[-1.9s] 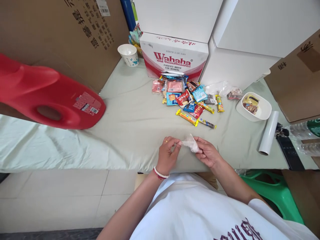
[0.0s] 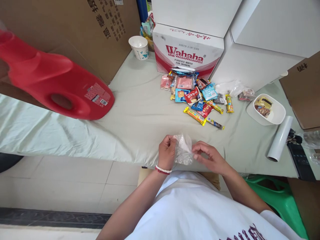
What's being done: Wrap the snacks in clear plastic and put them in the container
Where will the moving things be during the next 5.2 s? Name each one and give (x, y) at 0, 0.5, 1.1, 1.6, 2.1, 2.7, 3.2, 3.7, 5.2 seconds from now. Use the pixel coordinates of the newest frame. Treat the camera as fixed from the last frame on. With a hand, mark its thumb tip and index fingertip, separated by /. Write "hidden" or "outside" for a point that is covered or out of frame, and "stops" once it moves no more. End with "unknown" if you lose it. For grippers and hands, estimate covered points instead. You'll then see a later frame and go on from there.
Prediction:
clear plastic wrap sheet: (183, 149) (183, 156) (183, 151) (180, 143) (182, 149) (183, 151) (185, 152) (186, 153) (178, 142)
left hand: (175, 136)/(176, 143) (173, 139)/(179, 152) (164, 136)/(174, 148) (171, 140)/(158, 127) unknown
right hand: (194, 155)/(193, 154) (195, 131)/(196, 132) (188, 141)/(191, 142) (190, 147)/(191, 150) (197, 155)/(198, 156) (194, 134)/(195, 134) (194, 135)/(195, 135) (190, 138)/(192, 127) (184, 123)/(186, 125)

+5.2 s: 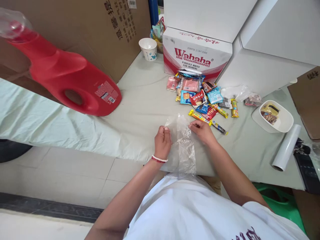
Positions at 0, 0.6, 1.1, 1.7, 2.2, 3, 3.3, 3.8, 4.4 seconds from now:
clear plastic wrap sheet: (181, 143) (184, 140) (187, 134) (188, 141) (188, 143) (183, 142) stops
red and white snack packet: (198, 99) (198, 99) (198, 99) (198, 99) (198, 99) (198, 99) (195, 100) (194, 125) (183, 138)
left hand: (167, 127)/(169, 134) (160, 122)/(161, 128) (179, 138)/(175, 128) (176, 157)/(169, 130) (176, 146)/(177, 131) (174, 151)/(168, 129) (174, 152)/(169, 129) (174, 153)/(168, 129) (170, 146)/(169, 129)
right hand: (188, 125)/(189, 127) (209, 114)/(214, 117) (208, 121)/(205, 117) (212, 137)/(213, 132) (202, 163)/(196, 151) (221, 129)/(221, 125) (196, 103)/(192, 93) (191, 131)/(189, 126) (186, 142)/(184, 131)

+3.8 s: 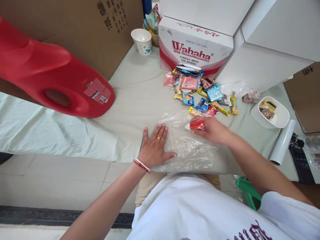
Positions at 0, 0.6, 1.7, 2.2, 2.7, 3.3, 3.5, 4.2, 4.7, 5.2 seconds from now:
clear plastic wrap sheet: (187, 144) (187, 144) (192, 139) (184, 134) (185, 129) (182, 134) (180, 134) (192, 137) (196, 135) (202, 132)
red and white snack packet: (197, 125) (185, 137) (188, 137) (188, 137) (186, 137) (188, 139) (179, 138) (185, 141) (194, 136) (197, 136)
left hand: (176, 153)/(169, 129) (171, 146)/(170, 128) (165, 147)/(166, 150) (164, 127)/(161, 129) (182, 144)/(188, 135) (181, 140)/(185, 134) (176, 138)/(178, 138) (181, 136)/(182, 138) (186, 134)/(186, 125) (199, 140)/(199, 134)
right hand: (194, 130)/(191, 125) (188, 142)/(185, 130) (211, 150)/(207, 150) (201, 136)/(194, 131) (189, 134)/(181, 130) (185, 127)/(185, 126) (185, 142)/(179, 136) (186, 151)/(178, 145) (201, 136)/(202, 129) (201, 138)/(195, 132)

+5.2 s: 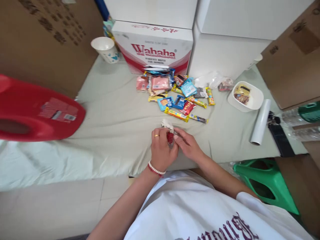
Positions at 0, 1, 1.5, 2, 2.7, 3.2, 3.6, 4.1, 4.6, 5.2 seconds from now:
clear plastic wrap sheet: (169, 131) (248, 99) hidden hidden (249, 99) stops
red and white snack packet: (170, 135) (248, 100) hidden hidden (249, 100) stops
clear plastic wrap sheet: hidden hidden hidden (210, 79) (165, 137) (171, 144) (163, 147) (163, 137) (153, 131) (153, 135)
left hand: (175, 139)/(173, 133) (131, 165)/(128, 161) (131, 161)/(132, 158) (129, 162)/(129, 159) (167, 139)/(166, 143) (156, 145)/(155, 146) (153, 146)/(150, 149) (138, 135)/(135, 137) (155, 137)/(155, 143) (168, 140)/(168, 143)
right hand: (174, 136)/(170, 131) (248, 99)/(250, 98) (227, 78)/(224, 77) (209, 71)/(209, 72) (170, 146)/(174, 146) (184, 133)/(186, 137) (175, 140)/(174, 133) (192, 131)/(191, 130) (185, 145)/(175, 140) (179, 148)/(177, 142)

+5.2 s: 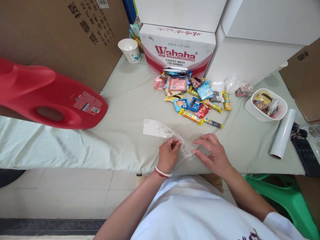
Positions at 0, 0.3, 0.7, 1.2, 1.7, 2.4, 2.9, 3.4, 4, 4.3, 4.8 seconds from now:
clear plastic wrap sheet: (167, 134) (169, 134) (177, 137) (176, 135) (179, 146) (170, 150) (175, 154) (176, 156) (176, 149) (178, 152) (184, 143)
left hand: (182, 141)/(182, 144) (183, 142)/(181, 144) (172, 142)/(169, 141) (177, 155)/(180, 153) (174, 142)/(170, 144) (170, 150)/(161, 154) (162, 139)/(161, 146) (159, 148)/(161, 150) (151, 142)/(155, 145) (142, 146)/(148, 142) (175, 124)/(172, 130)
right hand: (194, 151)/(193, 144) (187, 144)/(187, 146) (195, 143)/(195, 145) (190, 142)/(190, 144) (194, 137)/(196, 140) (182, 138)/(181, 139) (182, 136)/(186, 138) (182, 147)/(182, 134) (190, 126)/(190, 127) (195, 129)/(192, 130) (201, 121)/(198, 121)

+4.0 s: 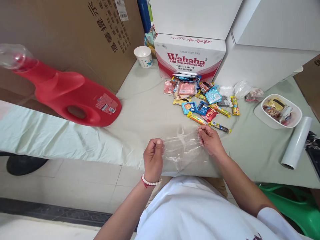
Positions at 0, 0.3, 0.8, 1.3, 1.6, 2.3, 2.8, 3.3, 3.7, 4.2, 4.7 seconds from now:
clear plastic wrap sheet: (183, 150) (184, 153) (192, 144) (180, 134) (186, 131) (179, 133) stops
pink snack packet: (186, 88) (186, 88) (186, 88) (186, 88) (186, 88) (185, 88) (189, 104) (181, 135) stops
pink snack packet: hidden hidden hidden hidden hidden hidden (184, 84) (184, 84) (184, 85) (188, 116) (178, 139)
left hand: (160, 141)/(164, 145) (151, 144)/(156, 142) (183, 125)/(179, 132) unknown
right hand: (198, 128)/(197, 130) (202, 131)/(199, 132) (209, 124)/(205, 124) (208, 118)/(204, 118) (207, 121)/(206, 112) (192, 94)/(189, 87) (194, 107)/(184, 100) (188, 127)/(181, 121) (191, 90)/(185, 84) (193, 108)/(189, 111) (184, 143)/(175, 134)

